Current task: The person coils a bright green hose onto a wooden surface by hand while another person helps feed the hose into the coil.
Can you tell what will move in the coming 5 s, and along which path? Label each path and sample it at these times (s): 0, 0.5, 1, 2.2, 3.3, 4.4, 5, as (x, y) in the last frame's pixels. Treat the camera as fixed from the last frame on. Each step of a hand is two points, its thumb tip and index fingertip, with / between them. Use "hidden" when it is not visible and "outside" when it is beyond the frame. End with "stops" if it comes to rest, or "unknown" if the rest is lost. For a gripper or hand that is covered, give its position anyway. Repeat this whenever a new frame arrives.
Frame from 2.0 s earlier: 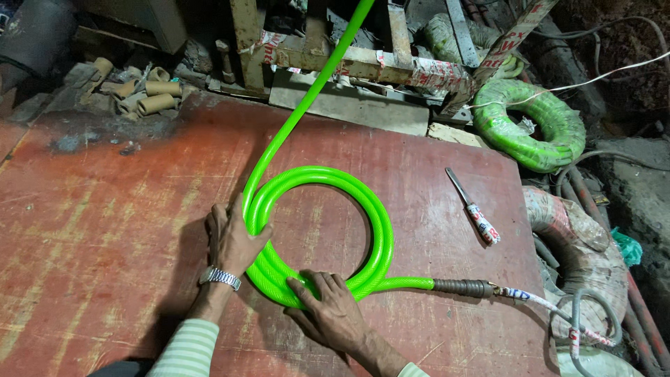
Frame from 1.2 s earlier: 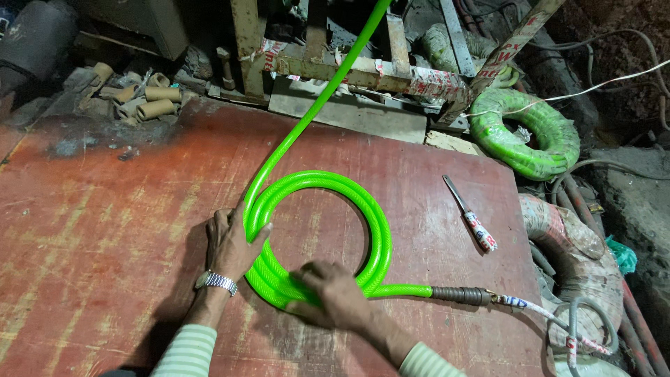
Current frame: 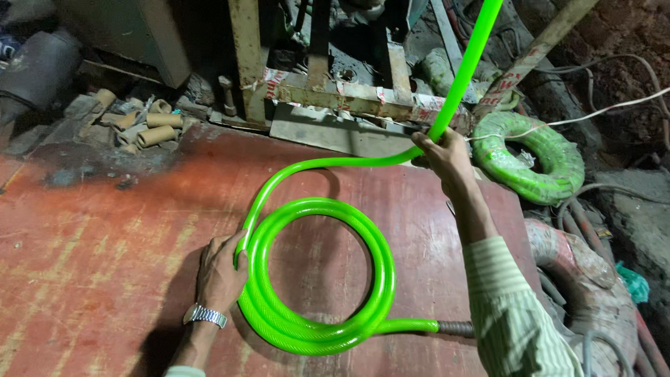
bright green hose: (316, 205) (317, 206) (317, 206) (316, 207) (328, 207) (322, 209) (337, 212)
left hand: (241, 256)/(245, 231) (244, 254)/(249, 230) (243, 254)/(252, 236) (230, 248)/(237, 230) (264, 251)/(269, 239) (422, 213)/(414, 189) (323, 253)/(325, 232)
right hand: (413, 133)/(417, 139) (483, 172)/(486, 171) (463, 203)/(471, 203) (419, 269)/(433, 257) (400, 306)/(406, 288) (391, 326)/(394, 301) (411, 298)/(404, 290)

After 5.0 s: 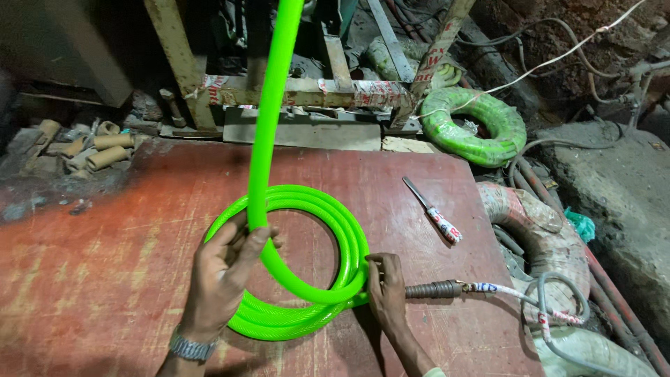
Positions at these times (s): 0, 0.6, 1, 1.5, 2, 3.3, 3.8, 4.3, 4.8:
left hand: (268, 232)/(271, 214) (246, 250)/(253, 231) (242, 265)/(251, 251) (248, 273)/(259, 252) (246, 275)/(255, 265) (214, 271)/(213, 255) (204, 261)/(201, 258) (199, 256)/(194, 256) (198, 266)/(187, 253)
right hand: (375, 269)/(368, 263) (357, 265)/(372, 254) (356, 274)/(374, 259) (375, 250)/(389, 232) (364, 272)/(377, 258) (352, 291)/(371, 259) (347, 295)/(371, 262) (345, 303)/(372, 270) (344, 305)/(372, 273)

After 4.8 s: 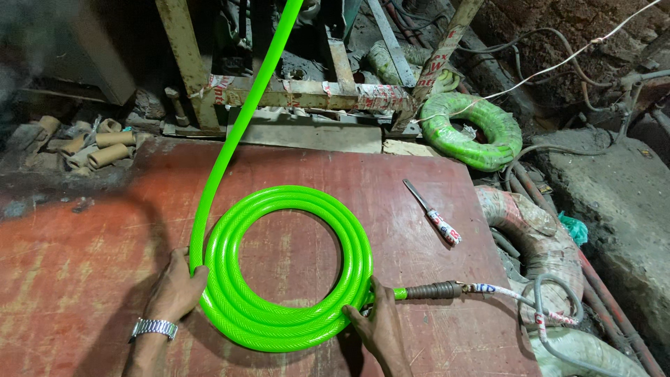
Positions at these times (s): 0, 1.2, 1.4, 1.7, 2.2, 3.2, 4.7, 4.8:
left hand: (202, 268)/(191, 254) (200, 261)/(186, 243) (200, 261)/(191, 243) (201, 259)/(196, 243) (201, 259)/(198, 239) (200, 261)/(198, 245) (202, 260)/(206, 233) (203, 260)/(207, 233)
right hand: (346, 308)/(374, 276) (321, 328)/(330, 309) (294, 360)/(299, 332) (294, 361)/(298, 340) (294, 359)/(297, 338) (337, 29)/(359, 20) (418, 139)/(426, 133) (411, 147)/(419, 139)

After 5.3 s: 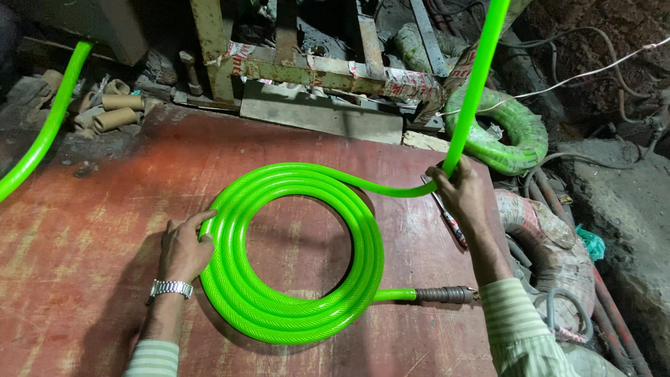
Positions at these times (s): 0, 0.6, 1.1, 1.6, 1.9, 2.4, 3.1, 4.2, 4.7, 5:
left hand: (208, 238)/(215, 212) (207, 236)/(214, 212) (201, 232)/(199, 212) (206, 236)/(201, 216) (204, 237)/(202, 214) (202, 237)/(202, 212) (227, 229)/(221, 206) (337, 267)/(340, 232) (310, 247)/(314, 232) (308, 238)/(308, 253)
right hand: (434, 171)/(441, 164) (416, 201)/(425, 195) (400, 227)/(415, 223) (396, 259)/(407, 242) (392, 264)/(401, 251) (389, 274)/(397, 252) (382, 285)/(388, 258) (385, 303)/(379, 264) (375, 271)/(391, 257) (375, 274)/(391, 259)

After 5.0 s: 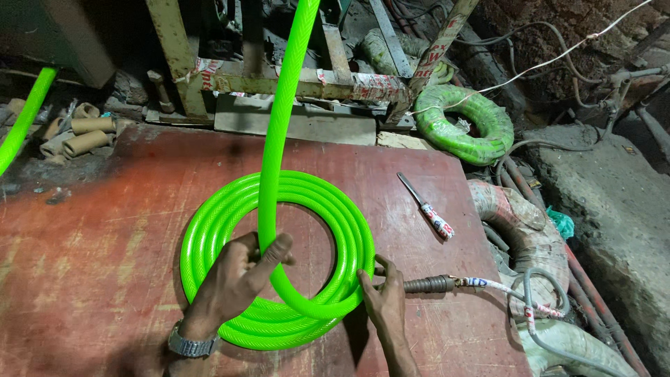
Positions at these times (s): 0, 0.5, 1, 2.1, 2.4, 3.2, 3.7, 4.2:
left hand: (288, 241)/(292, 256) (265, 230)/(275, 224) (261, 238)/(256, 235) (231, 246)/(235, 221) (228, 252)/(228, 240) (188, 238)/(190, 246) (166, 260)/(175, 259) (163, 258)/(159, 271)
right hand: (361, 271)/(376, 256) (374, 271)/(388, 259) (384, 254)/(395, 243) (364, 282)/(377, 267) (363, 286)/(377, 269) (357, 296)/(378, 269) (357, 298)/(377, 269) (364, 293)/(371, 275)

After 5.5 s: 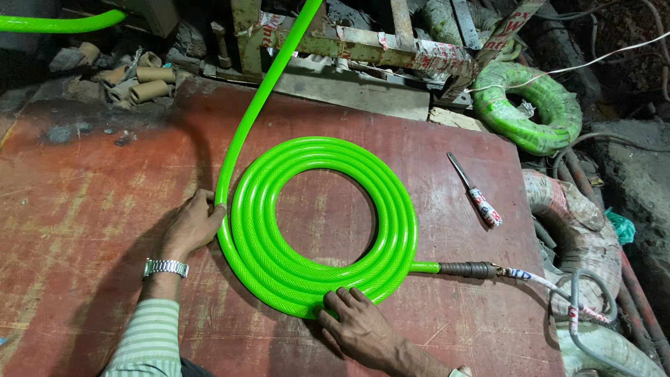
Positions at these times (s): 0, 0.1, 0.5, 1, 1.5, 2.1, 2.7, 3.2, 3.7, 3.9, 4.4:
left hand: (222, 206)/(215, 201) (224, 205)/(216, 201) (229, 206)/(221, 192) (230, 208)/(223, 190) stops
right hand: (320, 327)/(327, 318) (320, 324)/(325, 315) (293, 318)/(294, 304) (288, 314)/(285, 300) (331, 174)/(339, 155) outside (428, 38)/(432, 37) (483, 80)/(485, 77) (472, 106)/(474, 108) (456, 116)/(457, 114) (445, 140)/(448, 138)

